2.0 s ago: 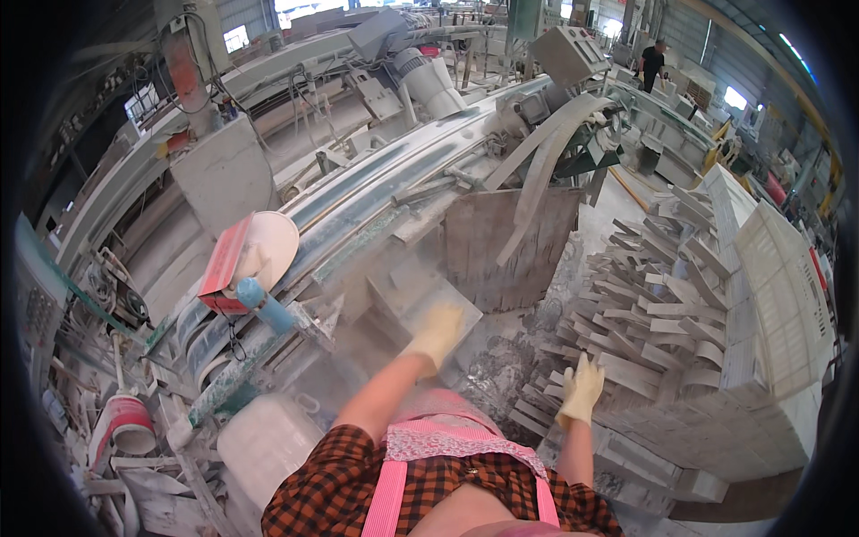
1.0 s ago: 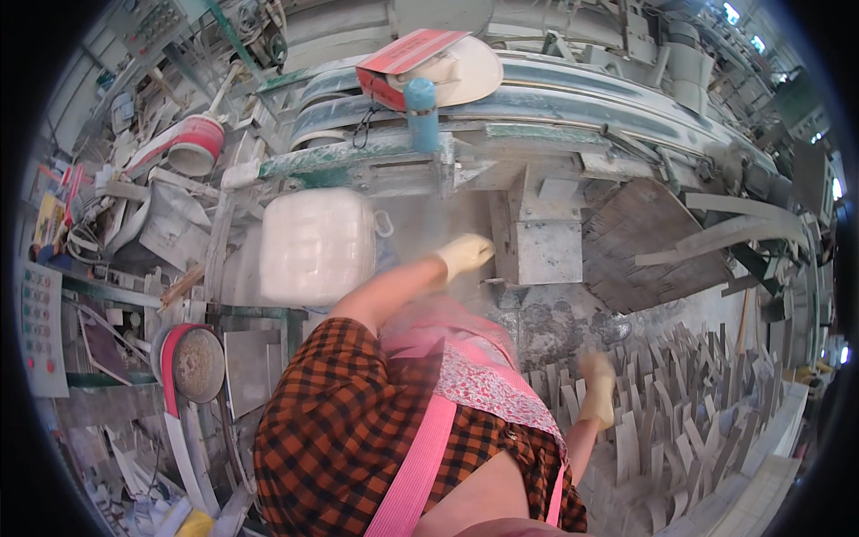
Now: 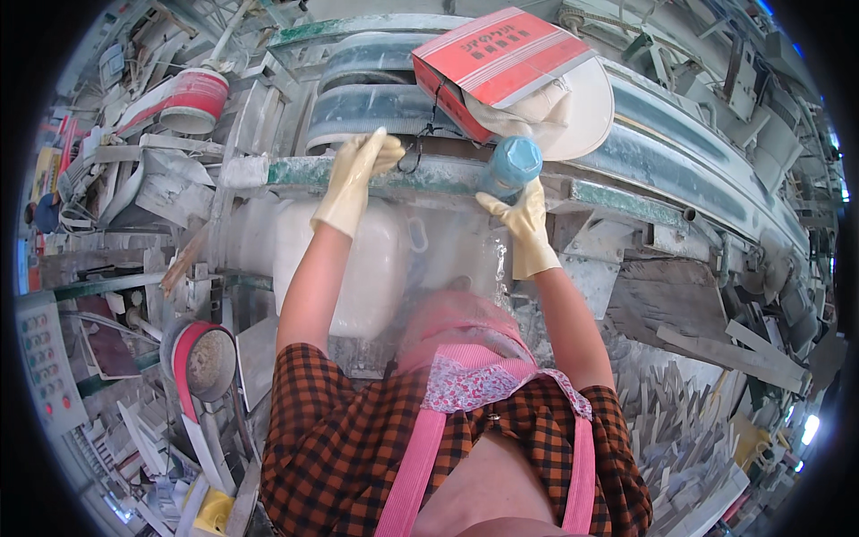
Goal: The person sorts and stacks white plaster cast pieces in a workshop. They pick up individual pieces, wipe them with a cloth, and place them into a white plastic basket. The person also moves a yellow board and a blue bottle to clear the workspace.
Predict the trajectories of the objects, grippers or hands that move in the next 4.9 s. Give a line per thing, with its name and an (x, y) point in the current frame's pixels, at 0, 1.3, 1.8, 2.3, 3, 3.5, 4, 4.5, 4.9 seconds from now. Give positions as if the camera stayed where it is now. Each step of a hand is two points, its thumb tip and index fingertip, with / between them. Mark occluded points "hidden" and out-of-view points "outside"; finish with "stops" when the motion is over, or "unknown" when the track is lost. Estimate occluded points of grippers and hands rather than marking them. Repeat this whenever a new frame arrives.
red paper bag with beige hat: (513, 81) (510, 69) (540, 103) (649, 350) (723, 464) (761, 441) (763, 419) (772, 413) (733, 470)
blue bottle: (510, 169) (634, 393) (610, 444) (618, 502) (637, 505) (685, 496) (711, 499) (714, 510) hidden
left hand: (382, 130)/(390, 143) (441, 93)/(454, 96) (452, 110)/(457, 111) (621, 317)/(608, 311) (722, 427)/(714, 439) (764, 426)/(753, 445) (754, 430)/(759, 423) (773, 424)/(770, 428) (741, 453)/(740, 455)
right hand: (480, 195)/(508, 160) (615, 373)/(632, 380) (598, 421)/(603, 441) (610, 476)/(619, 489) (632, 482)/(637, 498) (683, 472)/(681, 491) (711, 479)/(707, 495) (719, 497)/(700, 515) unknown

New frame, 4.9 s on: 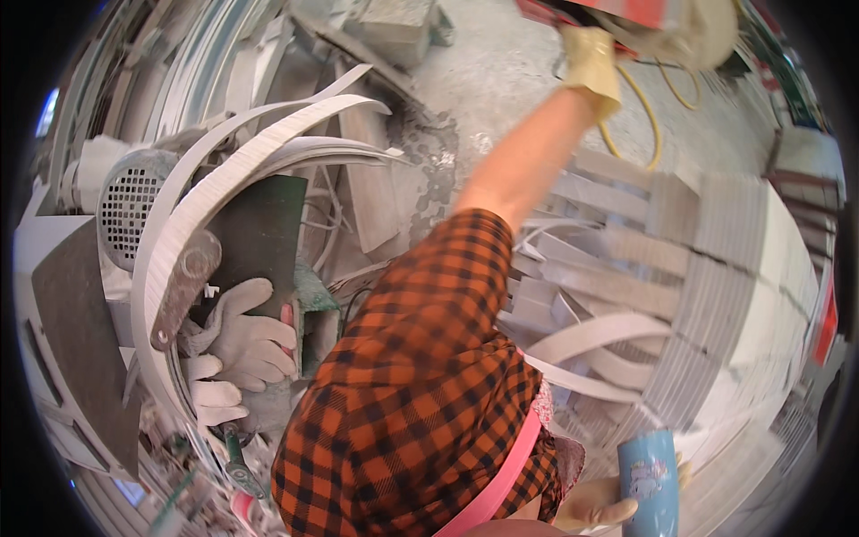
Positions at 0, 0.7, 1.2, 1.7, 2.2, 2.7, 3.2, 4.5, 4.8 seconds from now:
red paper bag with beige hat: (638, 21) (663, 91) (691, 54) (671, 19) outside outside outside outside outside
blue bottle: hidden hidden (687, 399) (779, 285) (819, 163) (749, 28) (732, 7) hidden hidden
left hand: (580, 13)/(588, 7) (640, 105)/(630, 79) (646, 80)/(656, 78) (627, 35)/(636, 33) (591, 9)/(597, 2) outside outside outside outside

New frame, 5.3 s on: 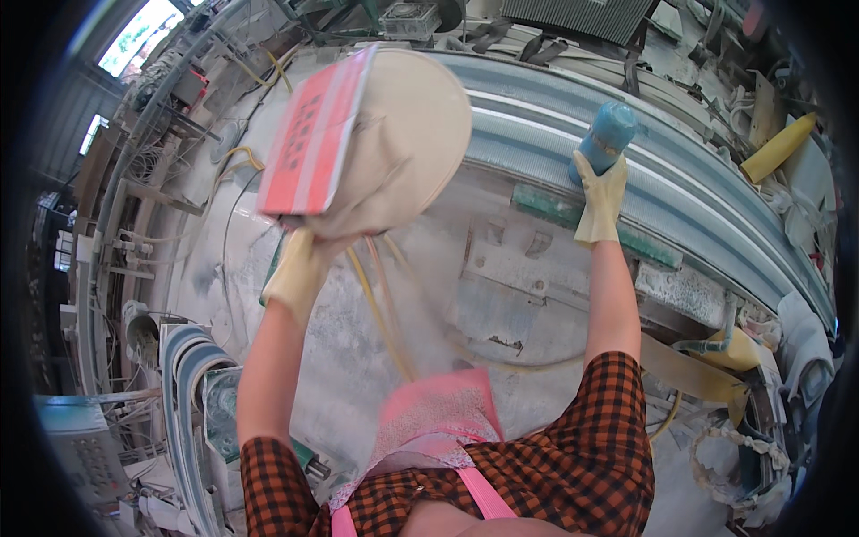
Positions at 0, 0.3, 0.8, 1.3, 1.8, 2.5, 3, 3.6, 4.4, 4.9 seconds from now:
red paper bag with beige hat: (362, 142) (442, 79) (484, 75) (511, 61) stops
blue bottle: (603, 144) (605, 140) (606, 139) (611, 138) (638, 128) stops
left hand: (313, 224)/(340, 209) (433, 155)/(424, 142) (463, 100)/(467, 98) (350, 338)/(367, 328) (283, 464)/(300, 460) outside (546, 510)/(548, 502) outside outside/(534, 530) (506, 485)/(504, 469)
right hand: (577, 154)/(600, 146) (581, 155)/(605, 145) (580, 152)/(604, 147) (586, 151)/(624, 130) (479, 307)/(481, 306) (298, 504)/(303, 495) (346, 527)/(346, 519) outside outside outside

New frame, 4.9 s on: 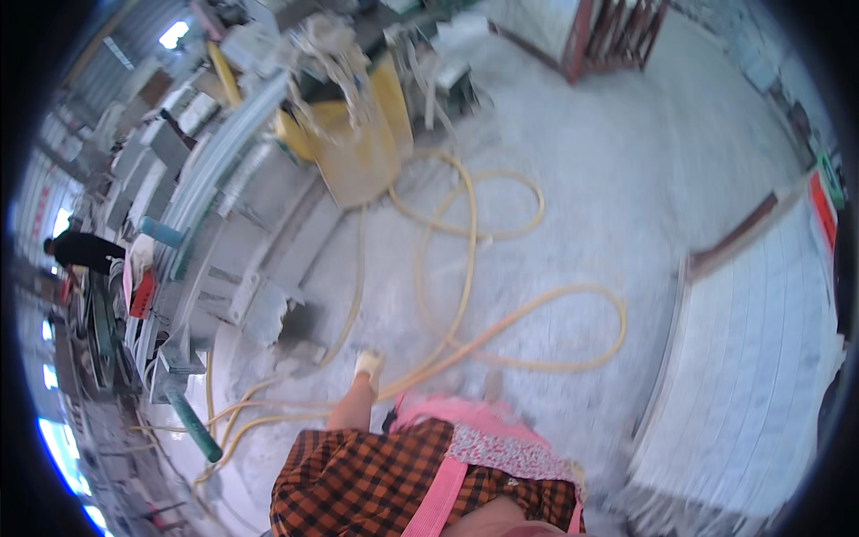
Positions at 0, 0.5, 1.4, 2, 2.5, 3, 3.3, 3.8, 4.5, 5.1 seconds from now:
left hand: (384, 353)/(378, 354) (398, 341)/(393, 341) (347, 313)/(348, 317) (359, 323)/(358, 329) (366, 315)/(365, 321) (385, 259)/(384, 262) (378, 262)/(378, 263) (372, 299)/(369, 304) (370, 307)/(368, 312) (390, 289)/(386, 291)
right hand: (554, 467)/(565, 459) (598, 344)/(593, 348) (536, 271)/(539, 282) (548, 274)/(553, 282) (570, 298)/(575, 301) (546, 295)/(550, 291) (563, 334)/(567, 331) (568, 329)/(572, 331) (570, 323)/(576, 325) (571, 366)/(571, 366)

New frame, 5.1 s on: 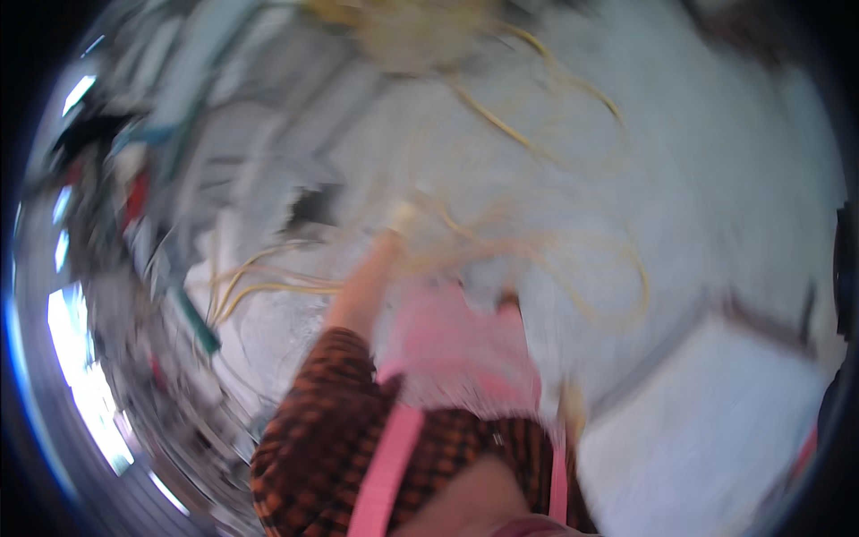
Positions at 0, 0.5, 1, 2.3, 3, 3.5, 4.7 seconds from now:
long thin white strip: hidden hidden (524, 187) (485, 257) (338, 265) (307, 241) (377, 221)
left hand: (428, 206)/(422, 204) (442, 269)/(438, 267) (394, 328)/(389, 328) (460, 219)/(482, 216) (326, 270)/(335, 265) (299, 244)/(309, 237) (384, 208)/(386, 207)
right hand: (576, 359)/(577, 354) (593, 264)/(585, 259) (559, 184)/(563, 186) (569, 290)/(557, 280) (643, 359)/(634, 347) (621, 384)/(625, 374) (677, 265)/(669, 273)

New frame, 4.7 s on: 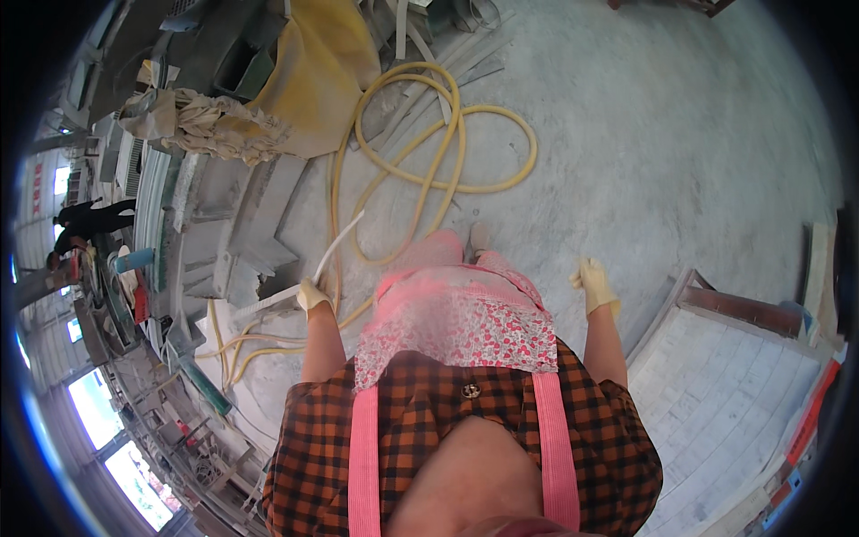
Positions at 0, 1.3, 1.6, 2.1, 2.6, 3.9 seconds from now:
long thin white strip: (313, 282) (292, 246) (300, 220) (299, 254) (280, 229) (275, 271)
left hand: (304, 277)/(308, 274) (286, 238)/(292, 236) (294, 214)/(298, 210) (290, 250)/(296, 244) (277, 220)/(283, 217) (291, 246)/(291, 242)
right hand: (578, 257)/(575, 266) (587, 256)/(580, 261) (593, 267)/(589, 273) (590, 226)/(589, 234) (372, 143)/(357, 122) (308, 226)/(295, 216)

